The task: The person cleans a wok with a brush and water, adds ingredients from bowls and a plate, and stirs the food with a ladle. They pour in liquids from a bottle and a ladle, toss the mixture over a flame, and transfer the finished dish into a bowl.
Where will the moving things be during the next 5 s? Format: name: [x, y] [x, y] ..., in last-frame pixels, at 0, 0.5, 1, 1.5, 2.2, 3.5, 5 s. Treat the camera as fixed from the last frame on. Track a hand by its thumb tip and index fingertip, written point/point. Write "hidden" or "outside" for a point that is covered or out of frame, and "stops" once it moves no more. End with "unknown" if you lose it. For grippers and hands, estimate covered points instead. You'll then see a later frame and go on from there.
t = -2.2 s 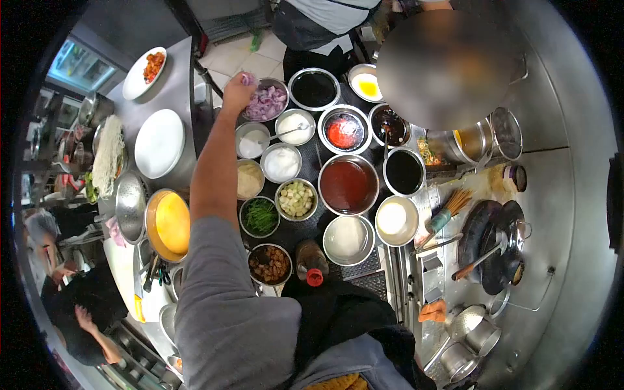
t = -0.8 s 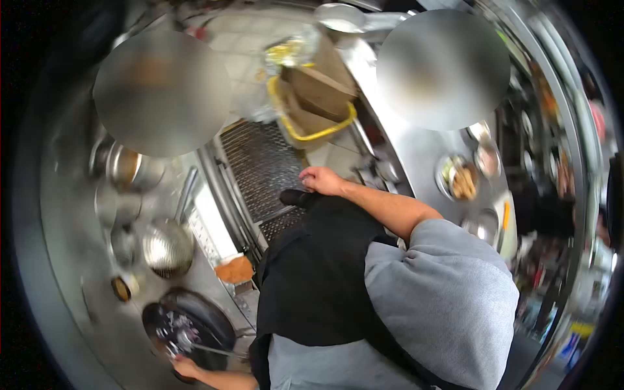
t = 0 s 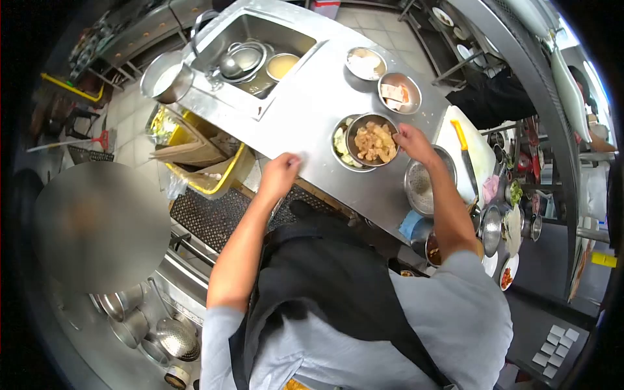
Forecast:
small steel bowl for fried meat: [372, 140] [409, 111] [373, 91] [345, 80] [321, 115] hidden hidden
steel bowl of chopped cabbage: [349, 144] [363, 139] [351, 113] [321, 118] [249, 179] outside hidden
left hand: [298, 161]/[296, 159] [342, 133]/[336, 137] [327, 113]/[326, 114] [297, 128]/[299, 124] [235, 203]/[235, 195] outside outside
right hand: [395, 134]/[401, 139] [427, 125]/[432, 133] [387, 118]/[396, 122] [359, 86]/[362, 91] [272, 151]/[277, 154] outside [231, 131]/[230, 140]

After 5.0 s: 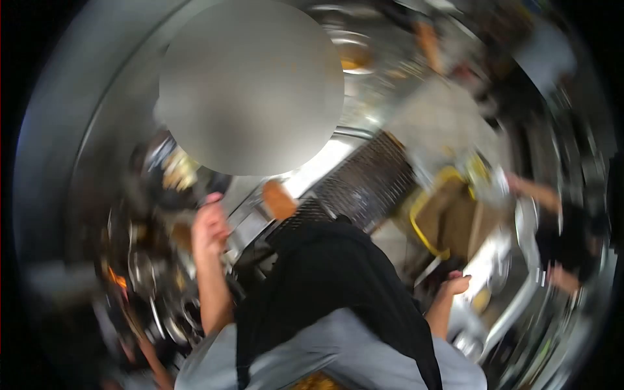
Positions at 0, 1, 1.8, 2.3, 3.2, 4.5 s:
long steel ladle with wooden handle: hidden [215, 369] [209, 371] [160, 285] [172, 237] [279, 50]
black wok: [175, 171] [175, 171] [175, 171] [178, 169] [170, 185] [185, 130]
left hand: [212, 205]/[214, 208] [235, 360]/[231, 360] [230, 371]/[230, 372] [195, 319]/[187, 304] [182, 292]/[171, 270] [273, 80]/[274, 71]
right hand: [467, 276]/[461, 270] [288, 225]/[291, 226] [282, 208]/[286, 208] [190, 212]/[193, 204] [188, 223]/[194, 220] [371, 174]/[367, 167]

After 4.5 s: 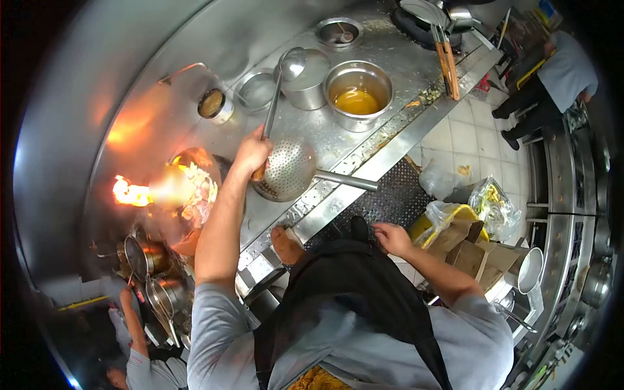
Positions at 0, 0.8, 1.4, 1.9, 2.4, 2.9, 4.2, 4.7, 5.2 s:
long steel ladle with wooden handle: [275, 101] [263, 107] [160, 236] [169, 259] [231, 138] [297, 99] [168, 233] [174, 260] [212, 176]
black wok: [187, 195] [187, 195] [181, 214] [189, 207] [192, 200] stops
perforated steel strainer: [286, 169] [286, 169] [286, 169] [286, 169] [286, 169] [286, 169] [286, 169] [293, 156] [289, 164]
left hand: [270, 142]/[272, 126] [251, 121]/[255, 122] [163, 252]/[165, 252] [189, 289]/[176, 277] [232, 189]/[226, 164] [293, 120]/[293, 117] [182, 266]/[180, 248] [194, 283]/[179, 271] [236, 231]/[221, 204]
right hand: [377, 233]/[374, 224] [397, 243]/[397, 234] [203, 258]/[201, 251] [206, 254]/[205, 249] [354, 235]/[351, 228] [405, 248]/[405, 241] [328, 228]/[325, 220] [352, 198]/[357, 184] [332, 222]/[333, 220]

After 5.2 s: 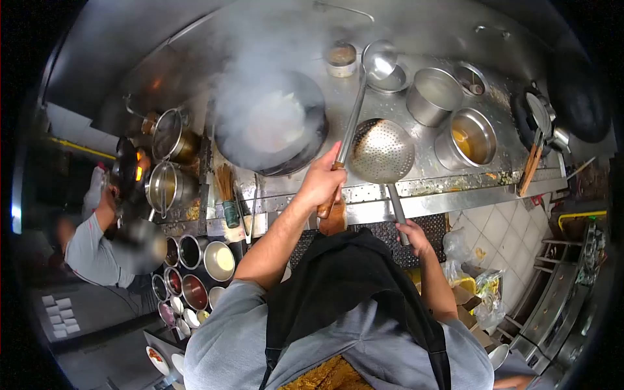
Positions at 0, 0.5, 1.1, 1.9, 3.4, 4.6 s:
long steel ladle with wooden handle: [356, 112] [435, 111] [427, 97] [324, 111] [393, 108] [253, 236]
perforated steel strainer: [381, 152] [389, 146] [389, 143] [383, 140] [382, 112] [372, 126]
left hand: [343, 174]/[338, 140] [432, 127]/[430, 120] [412, 132]/[408, 110] [311, 151]/[314, 141] [388, 128]/[386, 126] [269, 297]/[262, 278]
right hand: [397, 223]/[395, 222] [411, 202]/[408, 203] [412, 200]/[408, 200] [411, 200]/[404, 197] [416, 148]/[412, 151] [367, 194]/[372, 180]

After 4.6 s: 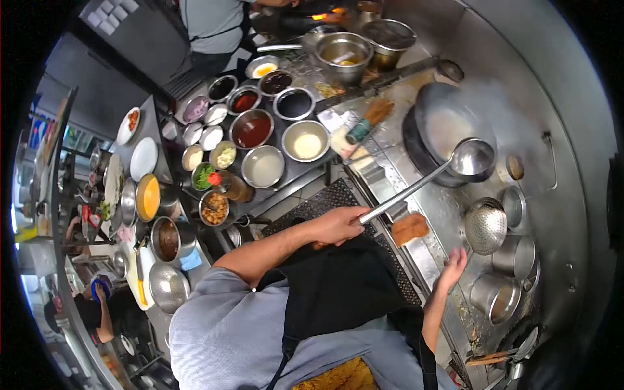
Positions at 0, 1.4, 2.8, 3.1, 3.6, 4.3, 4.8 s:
long steel ladle with wooden handle: [419, 185] [258, 133] [217, 149] [218, 147] [211, 150] [219, 153] [212, 155]
small metal seasoning spoon: hidden [210, 113] [192, 136] [193, 138] [178, 144] [191, 136] [170, 149]
left hand: [361, 227]/[370, 209] [204, 112]/[206, 111] [184, 138]/[185, 137] [181, 143]/[183, 141] [163, 151]/[167, 150] [186, 139]/[186, 138] [163, 156]/[165, 155]
right hand: [456, 252]/[463, 249] [261, 177]/[269, 172] [229, 173]/[231, 171] [231, 173]/[233, 170] [225, 171]/[227, 169] [232, 177]/[233, 174] [227, 175]/[228, 173]

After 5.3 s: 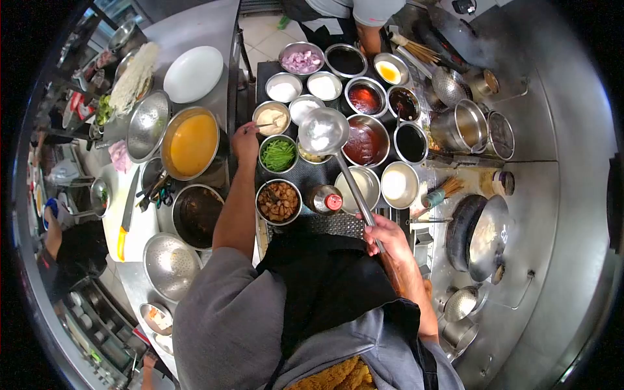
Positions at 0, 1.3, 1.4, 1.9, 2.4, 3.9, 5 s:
long steel ladle with wooden handle: [349, 177] [387, 192] [428, 214] [483, 273] [484, 275] [488, 274] [488, 281]
sauce bottle with red cap: [326, 199] [326, 199] [326, 199] [325, 205] [326, 202] [501, 222] [504, 228]
left hand: [254, 124]/[254, 122] [274, 136]/[275, 127] [280, 144]/[282, 128] [316, 211]/[311, 189] [336, 196]/[312, 184] [496, 219]/[503, 214] [493, 232]/[504, 215]
right hand: [367, 226]/[358, 215] [400, 241]/[390, 227] [429, 260]/[422, 245] [470, 284]/[477, 282] [479, 280]/[479, 279] [479, 281]/[482, 279] [477, 289]/[482, 285]

